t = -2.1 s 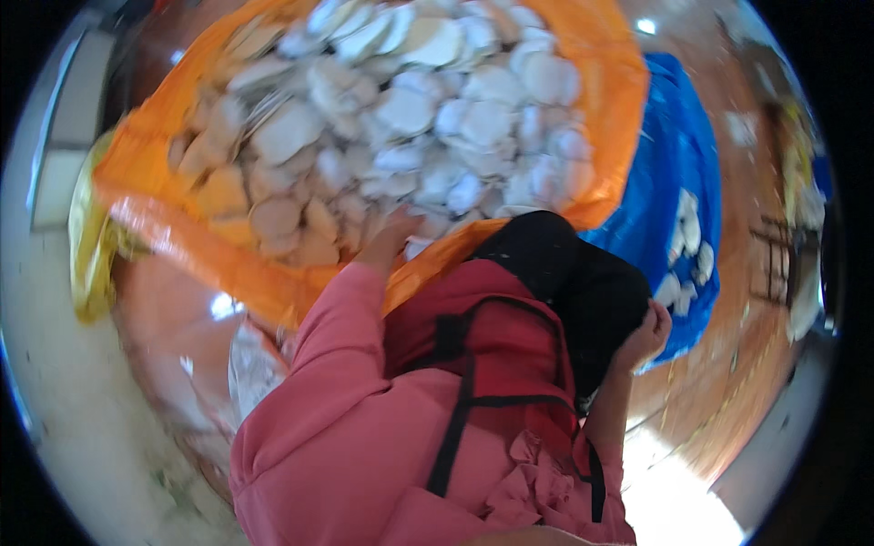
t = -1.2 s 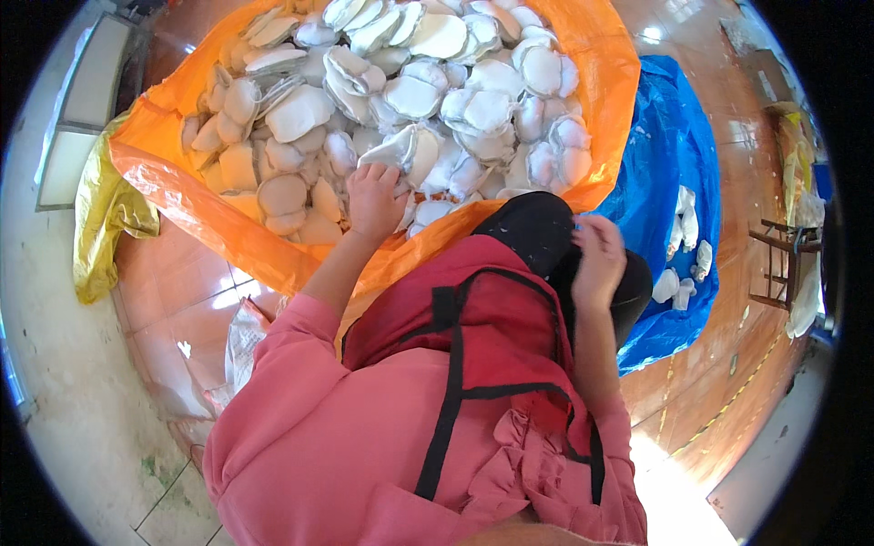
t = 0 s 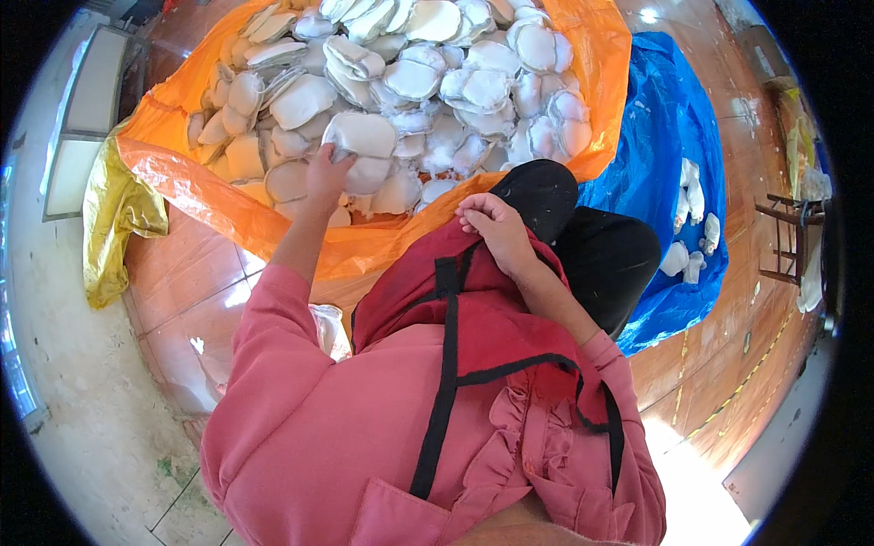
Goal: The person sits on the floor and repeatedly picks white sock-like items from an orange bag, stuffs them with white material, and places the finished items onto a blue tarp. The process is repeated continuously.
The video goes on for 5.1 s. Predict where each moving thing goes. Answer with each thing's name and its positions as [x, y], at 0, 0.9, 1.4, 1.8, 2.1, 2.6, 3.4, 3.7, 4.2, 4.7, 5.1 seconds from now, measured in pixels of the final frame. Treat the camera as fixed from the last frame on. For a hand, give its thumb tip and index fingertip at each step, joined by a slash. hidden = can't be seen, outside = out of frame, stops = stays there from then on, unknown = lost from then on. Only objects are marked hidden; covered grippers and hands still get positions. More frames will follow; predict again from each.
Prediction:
white sock-like fabric piece: [359, 150] [413, 186] [415, 188] [407, 190] [410, 192] [430, 185] [448, 188] [453, 190] [474, 183] [480, 170] [469, 166]
left hand: [349, 155]/[341, 148] [382, 166]/[411, 167] [382, 164]/[411, 168] [381, 168]/[408, 170] [385, 168]/[415, 172] [403, 172]/[401, 152] [419, 171]/[415, 147] [423, 175]/[420, 150] [442, 193]/[448, 173] [458, 199]/[459, 167] [477, 211]/[486, 181]
right hand: [467, 212]/[460, 207] [467, 196]/[470, 169] [466, 196]/[468, 178] [462, 200]/[466, 184] [452, 213]/[459, 199] [461, 220]/[453, 218] [498, 205]/[473, 192] [497, 207]/[478, 199] [487, 187]/[473, 178] [482, 188]/[479, 164] [468, 187]/[468, 172]

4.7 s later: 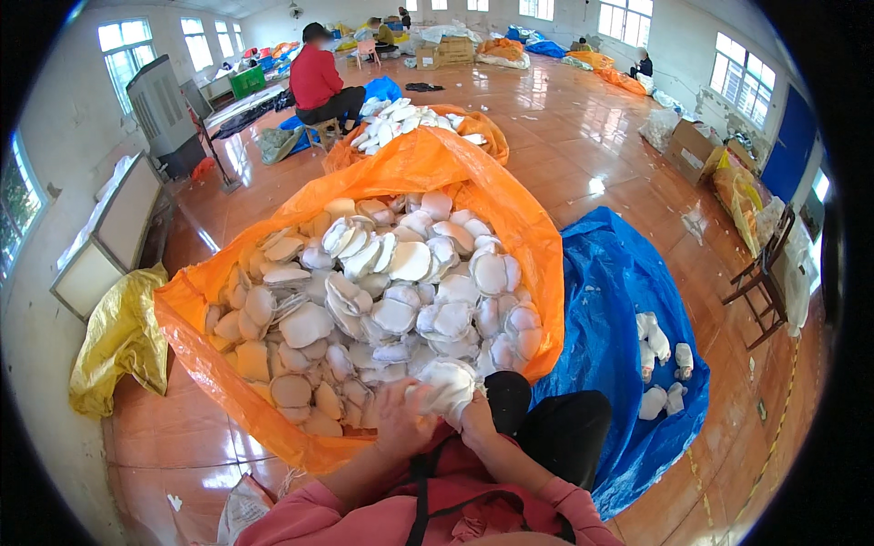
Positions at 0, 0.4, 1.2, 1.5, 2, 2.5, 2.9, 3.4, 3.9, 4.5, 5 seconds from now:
white sock-like fabric piece: [447, 386] [438, 385] [439, 386] [444, 387] [445, 384] [435, 403] [428, 391] [429, 390] [437, 389] [437, 389] [432, 382]
left hand: [429, 409]/[427, 385] [445, 417]/[449, 394] [438, 412]/[440, 401] [433, 402]/[433, 390] [419, 388]/[414, 372] [404, 402]/[413, 390] [443, 430]/[454, 411] [439, 432]/[441, 404] [404, 386]/[398, 357] [399, 381]/[389, 354] [440, 407]/[428, 382]
right hand: [451, 401]/[447, 382] [440, 401]/[439, 389] [437, 407]/[438, 400] [439, 402]/[445, 399] [435, 404]/[443, 396] [426, 424]/[434, 412] [433, 395]/[439, 395] [434, 396]/[439, 392] [437, 396]/[440, 394] [444, 400]/[441, 396] [448, 393]/[448, 388]

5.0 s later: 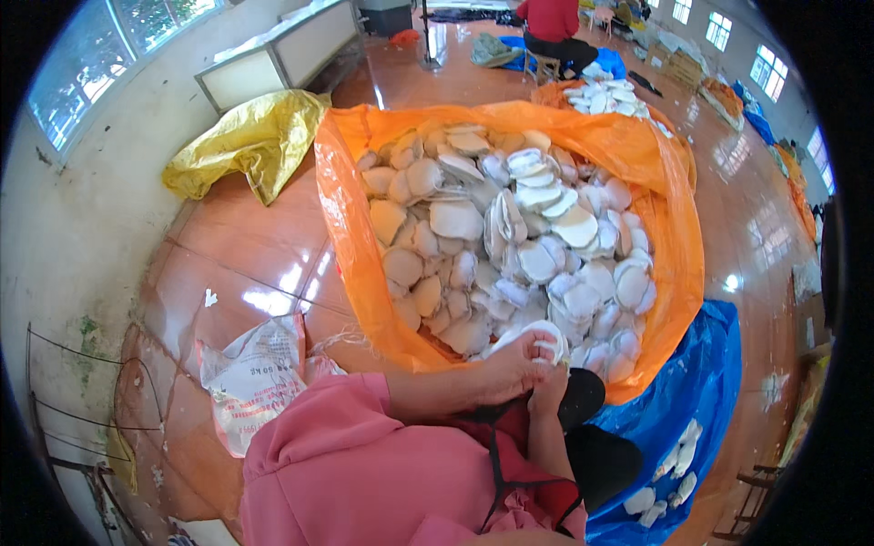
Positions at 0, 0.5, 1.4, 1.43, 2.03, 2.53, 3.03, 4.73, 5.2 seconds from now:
white sock-like fabric piece: [535, 341] [529, 344] [529, 342] [530, 343] [532, 344] [537, 341] [543, 343] [510, 428] [505, 419]
left hand: [550, 369]/[553, 341] [539, 391]/[546, 381] [527, 385]/[527, 368] [527, 384]/[527, 365] [531, 386]/[524, 367] [533, 361]/[529, 348] [537, 350]/[521, 352] [505, 415]/[518, 405] [511, 400]/[514, 396]
right hand: [541, 360]/[543, 356] [539, 359]/[540, 356] [530, 354]/[536, 353] [530, 354]/[537, 352] [529, 352]/[536, 349] [531, 350]/[538, 351] [525, 353]/[532, 349] [537, 424]/[517, 414] [504, 445]/[508, 418]

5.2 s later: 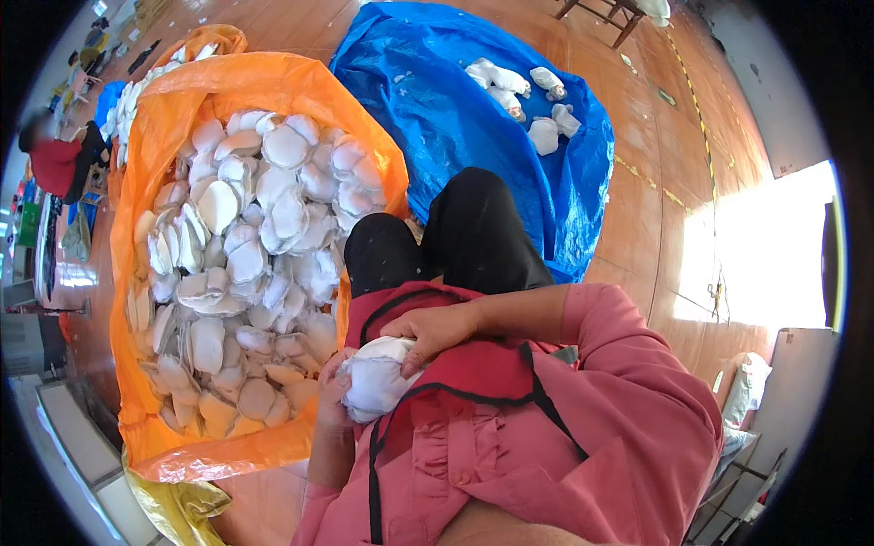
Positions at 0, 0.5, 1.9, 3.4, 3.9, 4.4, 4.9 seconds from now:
white sock-like fabric piece: [378, 375] [379, 355] [392, 356] [376, 346] [377, 322] [380, 315] [384, 303]
left hand: [351, 379]/[356, 357] [371, 366]/[359, 345] [369, 384]/[382, 358] [380, 358]/[355, 336] [377, 328]/[358, 315] [376, 323]/[350, 298] [378, 315]/[365, 300]
right hand: [408, 381]/[382, 362] [374, 341]/[361, 328] [408, 360]/[385, 342] [381, 340]/[366, 325] [375, 308]/[367, 298] [371, 300]/[368, 290] [375, 290]/[383, 281]

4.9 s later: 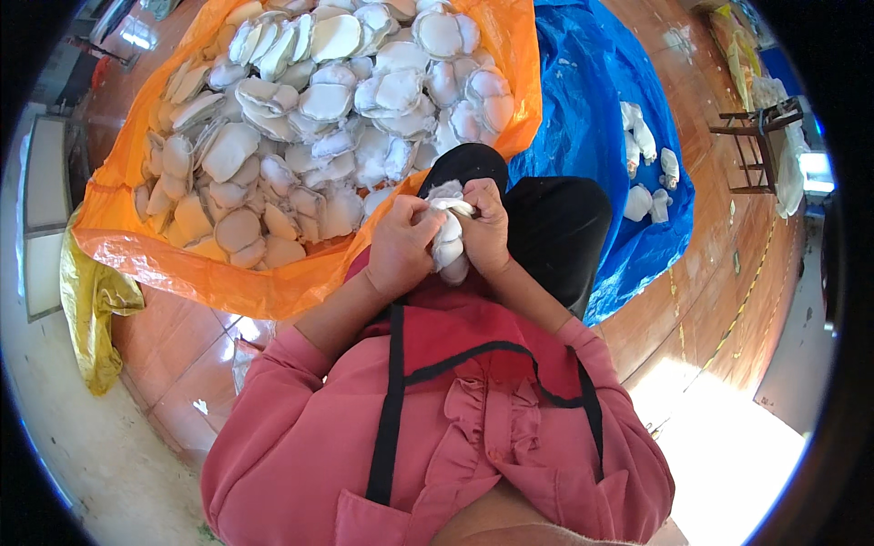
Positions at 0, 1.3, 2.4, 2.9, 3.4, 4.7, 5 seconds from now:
white sock-like fabric piece: [449, 229] [447, 227] [457, 222] [457, 226] [454, 220] [449, 213] [445, 206]
left hand: [438, 235]/[441, 214] [438, 215]/[431, 190] [437, 199]/[438, 185] [445, 219]/[453, 203] [438, 208]/[436, 185] [434, 207]/[433, 183] [427, 184]/[424, 168]
right hand: [446, 211]/[461, 209] [450, 221]/[459, 195] [457, 201]/[460, 193] [460, 202]/[465, 197] [458, 239]/[469, 202] [452, 219]/[460, 193] [450, 214]/[454, 194]

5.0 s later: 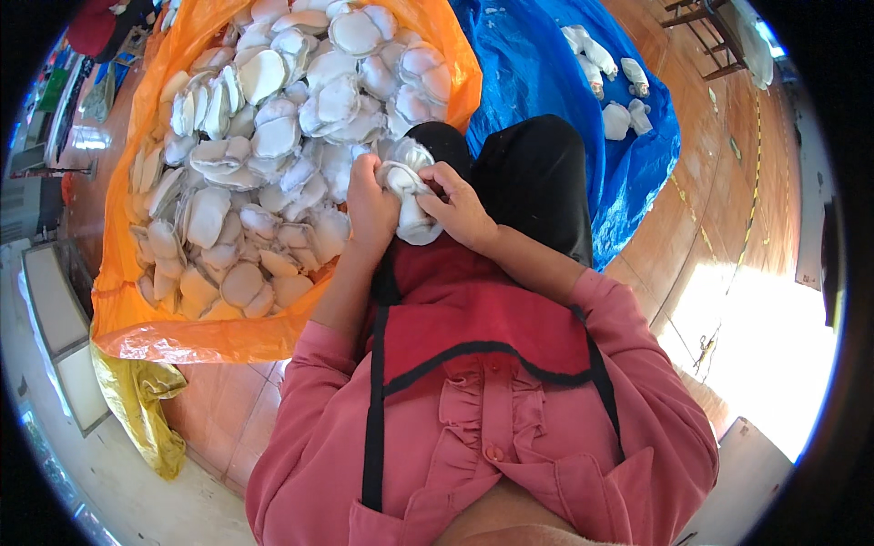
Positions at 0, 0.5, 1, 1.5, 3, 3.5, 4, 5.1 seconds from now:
white sock-like fabric piece: [411, 195] [416, 228] [429, 238] [445, 240] [415, 218] [414, 193] [410, 217] [426, 227]
left hand: [387, 181]/[378, 167] [404, 209]/[400, 187] [424, 211]/[411, 203] [436, 234]/[419, 221] [409, 222]/[415, 212] [389, 216]/[396, 208] [395, 214]/[390, 198] [407, 233]/[411, 221]
right hand: [419, 202]/[416, 181] [423, 186]/[405, 167] [417, 187]/[415, 186] [419, 190]/[418, 190] [401, 168]/[406, 164] [401, 174]/[404, 162] [403, 191]/[405, 168] [411, 181]/[414, 188]

